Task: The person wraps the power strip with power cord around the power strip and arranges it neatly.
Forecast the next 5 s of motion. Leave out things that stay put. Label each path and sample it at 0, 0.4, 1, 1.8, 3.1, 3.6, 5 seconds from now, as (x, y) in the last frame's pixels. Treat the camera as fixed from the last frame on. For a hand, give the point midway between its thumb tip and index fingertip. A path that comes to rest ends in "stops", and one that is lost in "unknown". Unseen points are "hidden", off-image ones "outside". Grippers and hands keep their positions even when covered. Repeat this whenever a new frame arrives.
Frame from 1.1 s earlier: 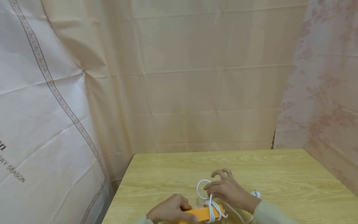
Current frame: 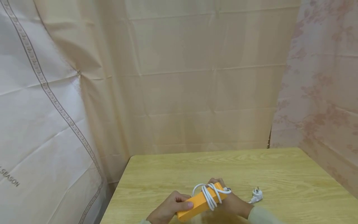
orange power strip with white cord: (201, 202) (201, 194) (196, 184) (200, 187) (193, 181) (188, 174) (192, 176)
left hand: (195, 204) (194, 201) (190, 187) (197, 191) (191, 185) (184, 179) (190, 179)
right hand: (205, 197) (204, 196) (206, 197) (208, 201) (204, 188) (210, 182) (211, 184)

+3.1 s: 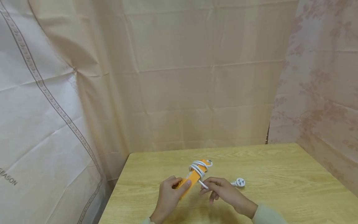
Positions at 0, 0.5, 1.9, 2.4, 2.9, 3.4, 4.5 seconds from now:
orange power strip with white cord: (192, 177) (187, 171) (190, 173) (185, 170) (181, 169) (187, 177) (198, 195)
left hand: (190, 181) (183, 176) (188, 176) (183, 175) (179, 173) (184, 182) (193, 196)
right hand: (203, 184) (209, 179) (209, 181) (213, 179) (208, 176) (206, 185) (203, 170)

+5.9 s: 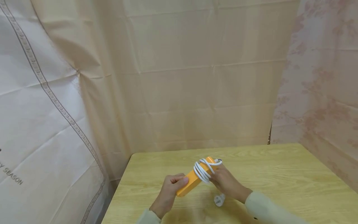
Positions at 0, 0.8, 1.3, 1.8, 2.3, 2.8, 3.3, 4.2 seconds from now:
orange power strip with white cord: (196, 176) (184, 166) (186, 171) (187, 171) (189, 174) (194, 182) (198, 193) (204, 206)
left hand: (190, 182) (181, 171) (183, 174) (185, 177) (186, 182) (190, 189) (196, 199) (193, 209)
right hand: (208, 179) (206, 189) (209, 187) (208, 187) (206, 190) (207, 189) (208, 186) (206, 190)

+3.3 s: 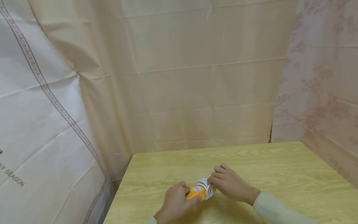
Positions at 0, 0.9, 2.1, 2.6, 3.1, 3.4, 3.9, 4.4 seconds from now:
orange power strip with white cord: (199, 192) (205, 206) (205, 187) (199, 178) (200, 176) (202, 180) (203, 184) hidden
left hand: (197, 198) (194, 209) (199, 191) (193, 182) (196, 179) (198, 181) (201, 185) unknown

